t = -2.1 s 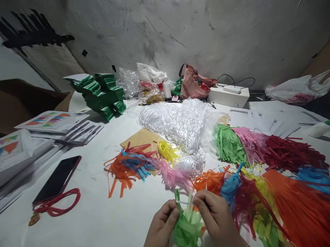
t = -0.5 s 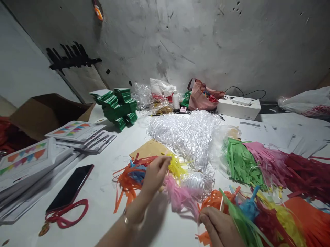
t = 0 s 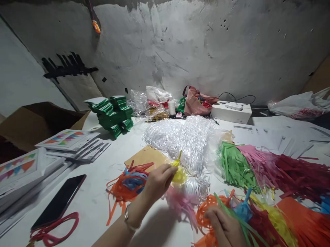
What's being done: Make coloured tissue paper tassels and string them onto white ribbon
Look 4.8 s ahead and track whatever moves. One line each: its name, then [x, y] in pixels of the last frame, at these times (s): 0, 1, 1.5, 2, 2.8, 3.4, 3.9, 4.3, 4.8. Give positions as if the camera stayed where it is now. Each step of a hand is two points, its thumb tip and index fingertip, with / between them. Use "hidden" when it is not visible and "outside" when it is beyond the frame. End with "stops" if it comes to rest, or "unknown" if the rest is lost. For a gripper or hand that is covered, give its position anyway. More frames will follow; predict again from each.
green tissue tassel: [241, 223] outside stops
yellow tissue tassel: [178, 174] outside outside outside outside outside outside outside outside
white ribbon strand: [203, 208] [196, 229] [198, 229] [197, 226] [198, 223] outside [188, 245] [186, 243] [175, 216]
left hand: [175, 172]/[178, 171] outside outside outside [188, 246]/[186, 245] [184, 245]/[184, 244] outside [184, 240]/outside [161, 226]/[160, 234]
right hand: [212, 210]/[208, 223] [191, 236]/[186, 231] [189, 241]/[191, 244] [192, 244]/[192, 245] [192, 233]/[190, 232] outside [186, 244]/outside outside [216, 221]/[206, 200]

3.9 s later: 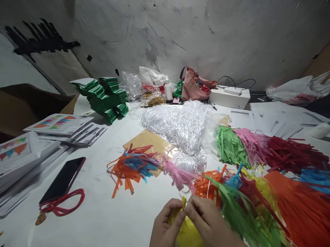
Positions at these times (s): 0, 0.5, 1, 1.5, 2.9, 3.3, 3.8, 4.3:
yellow tissue tassel: [187, 230] [186, 231] [216, 212] [228, 192] stops
pink tissue tassel: [179, 176] [179, 176] [179, 176] [181, 177] [194, 227] [191, 221] [193, 236] [191, 236]
white ribbon strand: [186, 208] [184, 207] [174, 187] [190, 192] [196, 194] [195, 196] [190, 195] [192, 199]
left hand: [186, 211]/[185, 210] [182, 204]/[181, 212] [161, 194]/[161, 201] [174, 161]/[176, 163] [186, 211]/[190, 212] [190, 210]/[191, 208] [188, 213]/[192, 223] [190, 214]/[193, 227]
right hand: [184, 207]/[192, 219] [185, 211]/[189, 222] [211, 189]/[202, 173] [194, 195]/[192, 206] [193, 204]/[192, 202] [192, 201]/[188, 205] [191, 204]/[186, 203] [190, 210]/[187, 209]

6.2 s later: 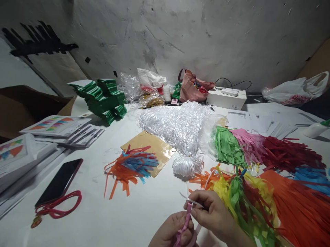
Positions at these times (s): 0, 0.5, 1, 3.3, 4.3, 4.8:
pink tissue tassel: [186, 233] [187, 234] [189, 232] [170, 216] [190, 188] [195, 180]
white ribbon strand: [188, 199] [190, 201] [185, 196] [168, 201] hidden hidden
right hand: [187, 214]/[186, 213] [191, 216]/[192, 215] [186, 202]/[186, 204] unknown

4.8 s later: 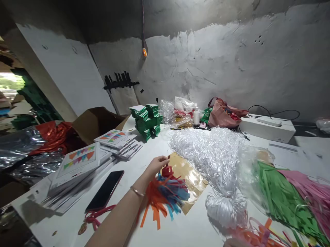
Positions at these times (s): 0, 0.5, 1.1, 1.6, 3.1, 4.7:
pink tissue tassel: [241, 235] outside [262, 239] stops
dark red tissue tassel: [167, 172] [199, 235] outside outside outside [274, 244]
blue tissue tassel: [173, 191] [173, 191] [173, 191] [173, 191] [173, 191] [185, 193]
white ribbon strand: hidden [238, 231] outside outside outside [223, 229]
left hand: [170, 157]/[170, 157] [197, 214]/[190, 216] outside outside outside [188, 174]/[186, 173]

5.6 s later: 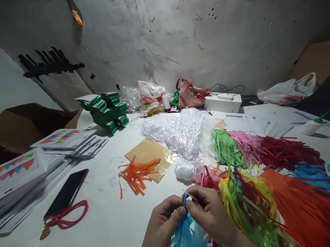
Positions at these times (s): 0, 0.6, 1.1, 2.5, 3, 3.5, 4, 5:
blue tissue tassel: [188, 230] [189, 226] [189, 223] [182, 223] [199, 201] [182, 201] [180, 203] [202, 221]
orange tissue tassel: [138, 173] [138, 173] [138, 173] [138, 173] [138, 173] [133, 174] [140, 181] [184, 208]
white ribbon strand: [189, 195] [191, 196] [186, 193] [182, 203] [175, 184] [174, 187] [176, 183] [187, 186]
right hand: [186, 205]/[183, 206] [188, 207]/[184, 206] [188, 208]/[185, 207] [180, 206]/[183, 208] [202, 181]/[201, 181] [175, 195]/[176, 203] [179, 188]/[178, 193] [185, 195]/[183, 199]

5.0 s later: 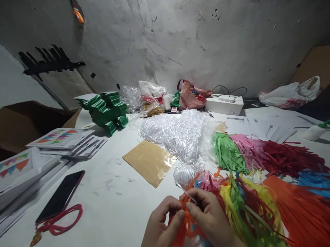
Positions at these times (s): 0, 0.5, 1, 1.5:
orange tissue tassel: [183, 221] [186, 227] [183, 225] [183, 230]
white ribbon strand: [187, 194] [189, 198] [184, 199] [185, 204]

